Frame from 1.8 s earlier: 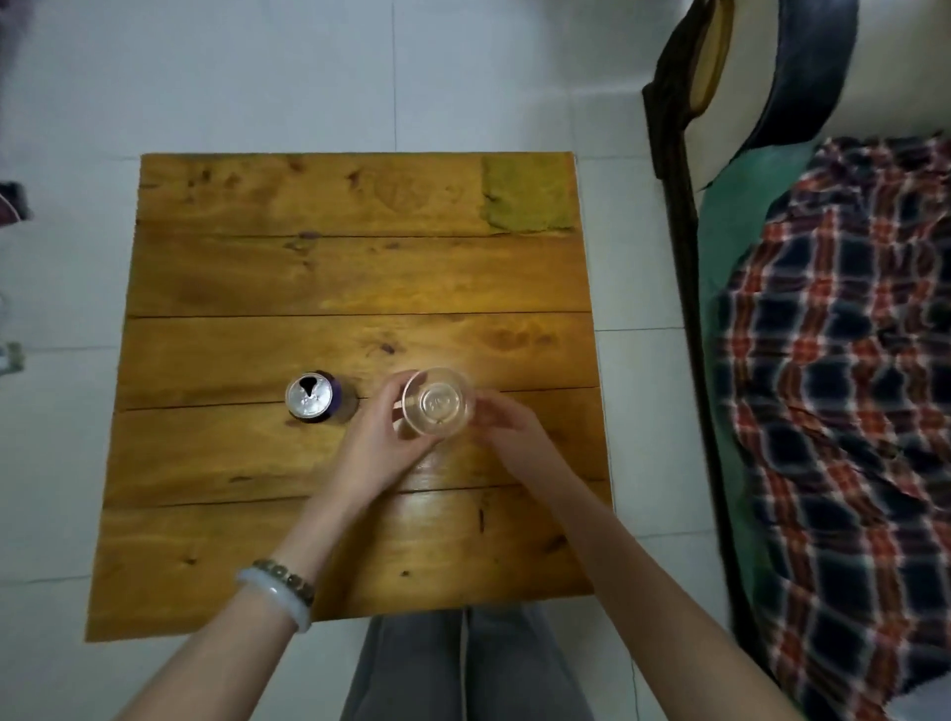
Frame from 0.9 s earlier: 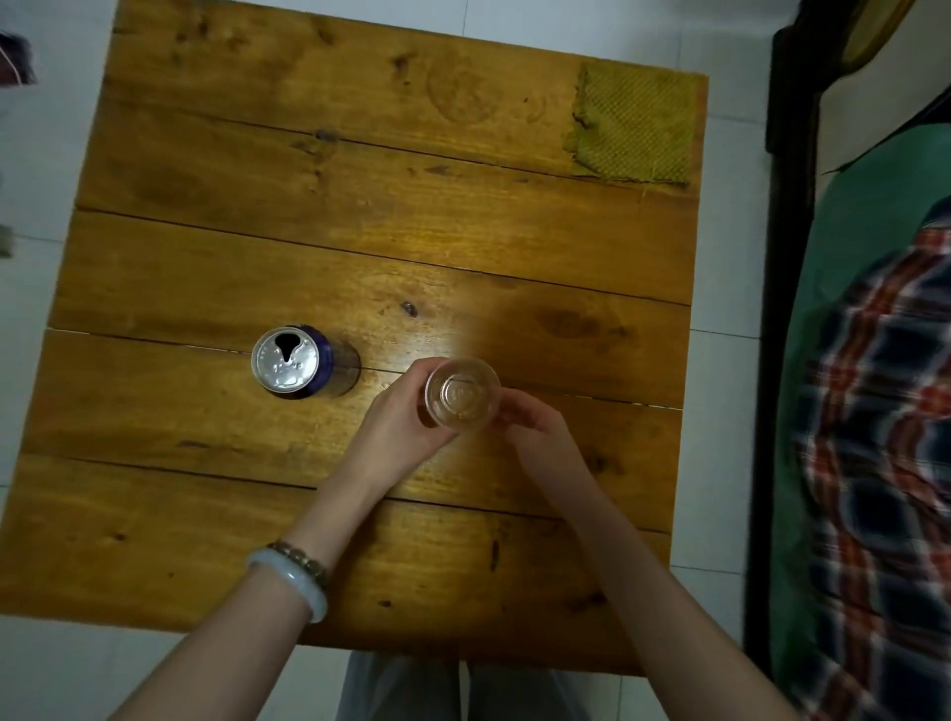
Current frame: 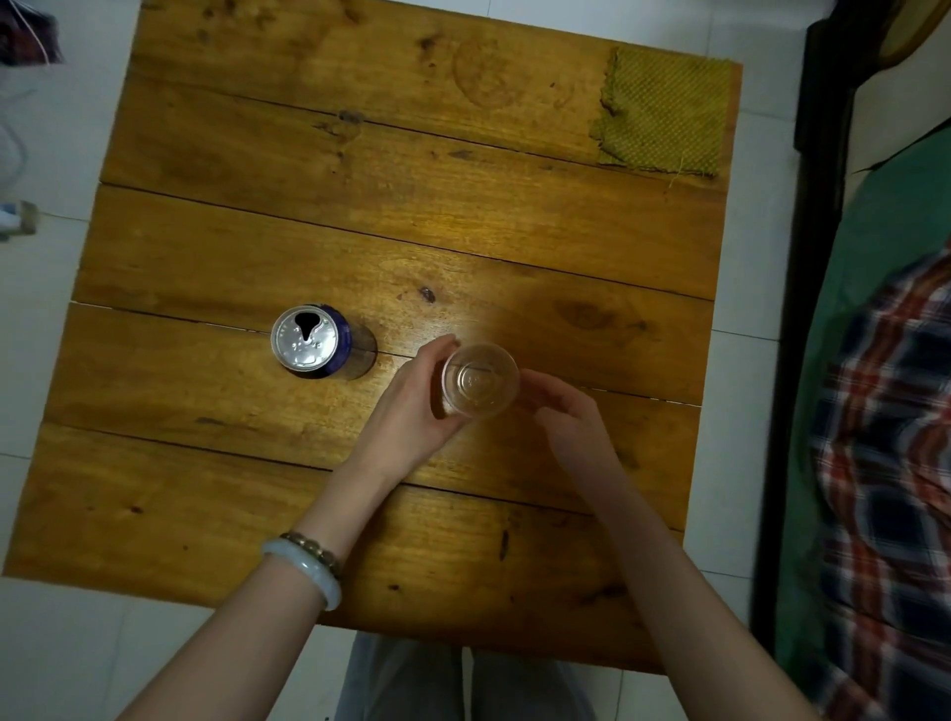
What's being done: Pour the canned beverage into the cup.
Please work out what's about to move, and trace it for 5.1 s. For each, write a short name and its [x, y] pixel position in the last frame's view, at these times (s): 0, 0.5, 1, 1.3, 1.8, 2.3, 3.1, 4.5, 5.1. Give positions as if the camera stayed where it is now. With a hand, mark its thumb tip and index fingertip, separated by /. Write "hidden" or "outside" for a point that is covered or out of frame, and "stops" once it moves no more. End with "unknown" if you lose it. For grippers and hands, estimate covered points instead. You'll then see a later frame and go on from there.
blue Pepsi can: [315, 340] [315, 340] [315, 340] [318, 345] [289, 350] [217, 370] [567, 430] [552, 396] [553, 392]
left hand: [480, 420]/[456, 337] [400, 446]/[364, 340] [308, 406]/[259, 324] [321, 393]/[303, 315] [288, 408]/[246, 324] [193, 458]/[172, 341] [537, 549]/[529, 430] [550, 499]/[545, 423] [559, 488]/[552, 415]
right hand: [538, 421]/[514, 374] [484, 400]/[461, 338] [350, 408]/[359, 336] [295, 383]/[353, 324] [261, 386]/[308, 320] [192, 417]/[263, 323] [521, 475]/[568, 348] [533, 444]/[549, 342] [538, 436]/[548, 336]

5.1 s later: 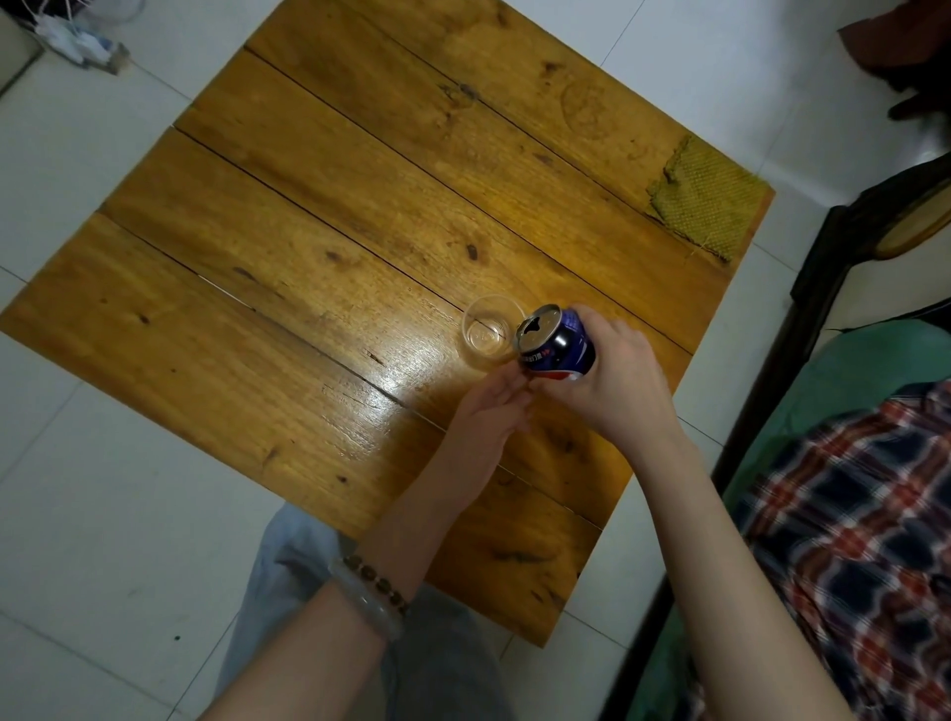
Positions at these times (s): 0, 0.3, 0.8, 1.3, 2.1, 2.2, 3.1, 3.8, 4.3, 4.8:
left hand: [535, 413]/[552, 355] [536, 407]/[549, 354] [538, 401]/[557, 351] [537, 402]/[556, 350] [545, 399]/[566, 350] stops

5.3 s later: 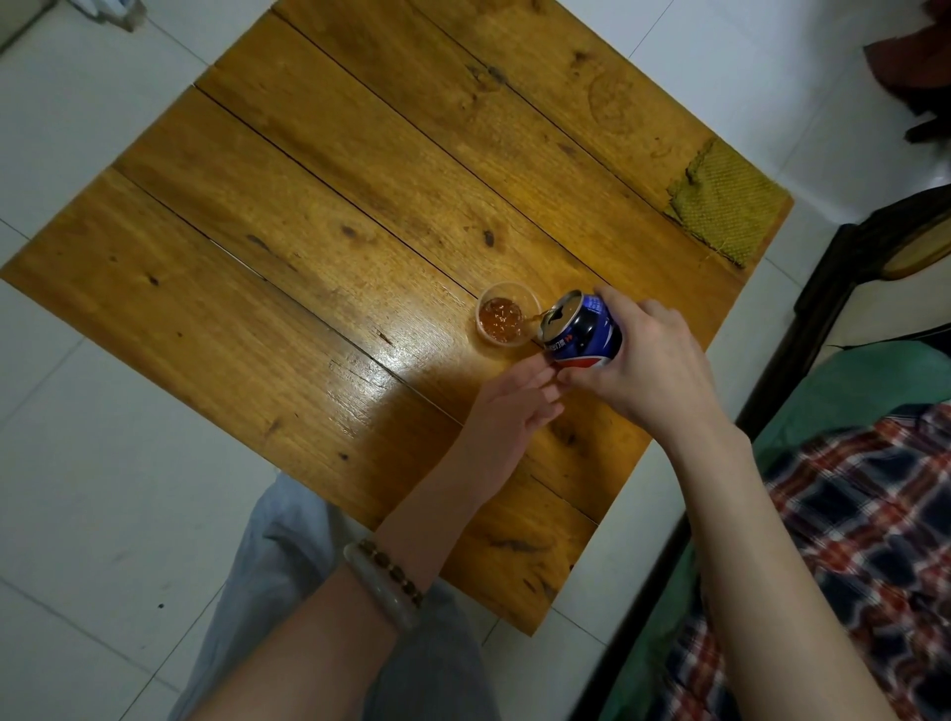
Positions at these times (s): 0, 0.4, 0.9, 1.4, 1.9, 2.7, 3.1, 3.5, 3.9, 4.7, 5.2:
blue Pepsi can: [582, 330] [582, 330] [582, 329] [583, 328] [583, 327] [582, 330] [584, 328] [578, 324] [548, 294] [403, 233] [411, 257]
left hand: [560, 396]/[586, 356] [557, 393]/[578, 354] [560, 406]/[578, 346] [553, 396]/[572, 351] [559, 403]/[575, 354] [557, 404]/[563, 360] [551, 404]/[556, 349] [545, 405]/[561, 352] [494, 393]/[505, 304] [334, 287]/[373, 215] [345, 295]/[386, 240]
right hand: [556, 366]/[600, 279] [557, 367]/[597, 280] [556, 366]/[600, 274] [558, 364]/[601, 271] [557, 365]/[595, 282] [558, 367]/[596, 282] [560, 366]/[596, 277] [550, 363]/[588, 276] [502, 337]/[558, 240] [362, 258]/[413, 204] [376, 272]/[430, 231]

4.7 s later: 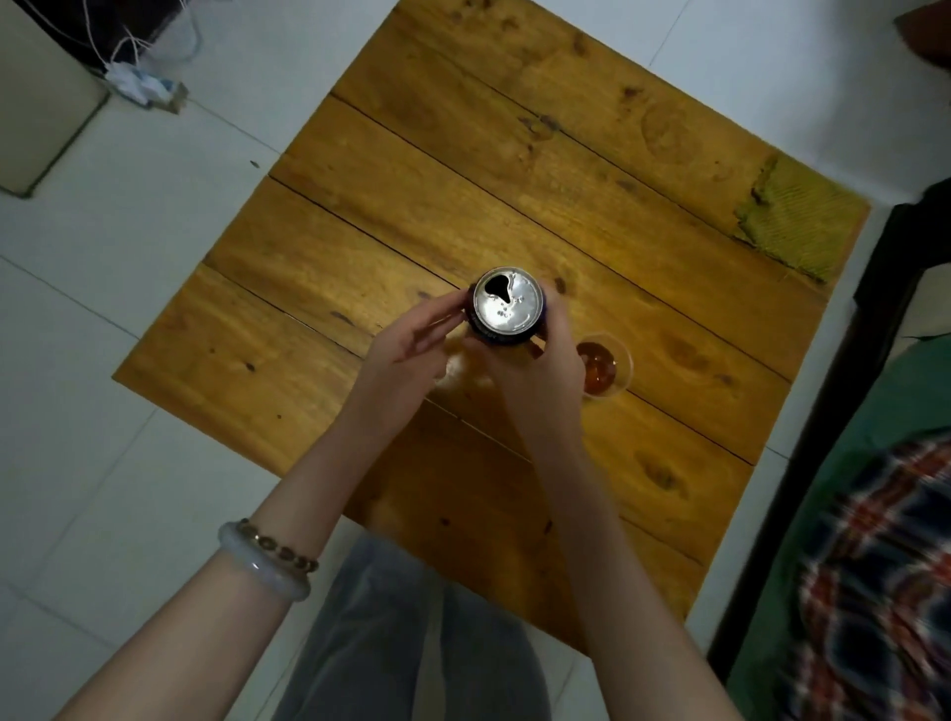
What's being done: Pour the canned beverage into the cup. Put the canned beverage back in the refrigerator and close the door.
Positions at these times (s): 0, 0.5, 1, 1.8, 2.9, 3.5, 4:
blue Pepsi can: [507, 311] [500, 323] [502, 326] [442, 350] hidden hidden hidden
left hand: [439, 368]/[470, 294] [443, 369]/[477, 310] [478, 362]/[480, 304] [473, 392]/[423, 330] unknown
right hand: [466, 339]/[516, 283] [467, 342]/[516, 295] [481, 362]/[515, 307] [494, 413]/[469, 359] unknown

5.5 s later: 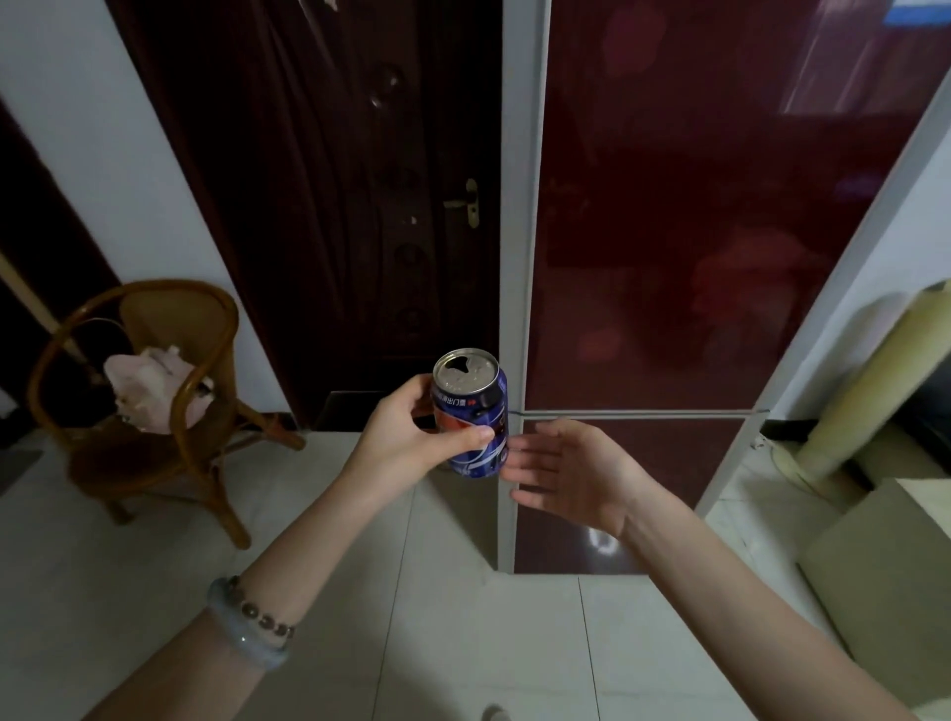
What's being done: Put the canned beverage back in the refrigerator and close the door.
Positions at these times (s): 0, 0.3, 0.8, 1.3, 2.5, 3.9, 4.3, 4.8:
blue Pepsi can: [471, 413] [468, 320] [444, 271] [430, 275] [547, 406] outside outside outside
dark red upper refrigerator door: [698, 201] [698, 201] [698, 201] [707, 193] [788, 275] outside outside outside
left hand: [488, 438]/[469, 385] [488, 333]/[465, 299] [455, 276]/[442, 247] [437, 280]/[430, 255] [561, 423]/[551, 373] outside outside outside
right hand: [533, 436]/[507, 446] [522, 363]/[495, 358] [506, 271]/[498, 269] [518, 282]/[515, 283] [646, 465]/[638, 429] outside outside outside

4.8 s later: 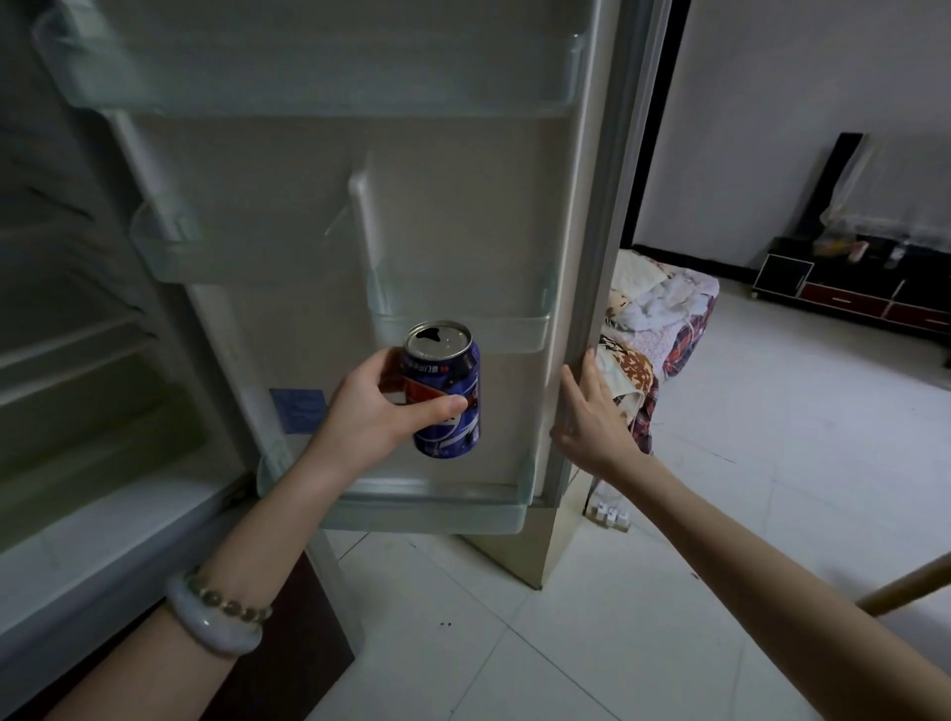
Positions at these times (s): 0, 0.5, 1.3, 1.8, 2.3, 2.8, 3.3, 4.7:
blue Pepsi can: [443, 389] [464, 298] [477, 242] [471, 258] [481, 259] [481, 259] [481, 259] hidden
dark red upper refrigerator door: [379, 238] [384, 209] [419, 214] [419, 214] [419, 214] [417, 212] [433, 234] outside
left hand: [465, 405]/[440, 359] [485, 288]/[460, 273] [500, 248]/[470, 219] [500, 260]/[463, 243] [508, 273]/[466, 204] [553, 317]/[552, 270] [564, 336]/[552, 288] outside
right hand: [552, 426]/[565, 357] [579, 259]/[559, 254] [517, 252]/[488, 236] [513, 264]/[488, 265] [553, 269]/[529, 225] [627, 326]/[603, 282] [658, 360]/[639, 311] outside

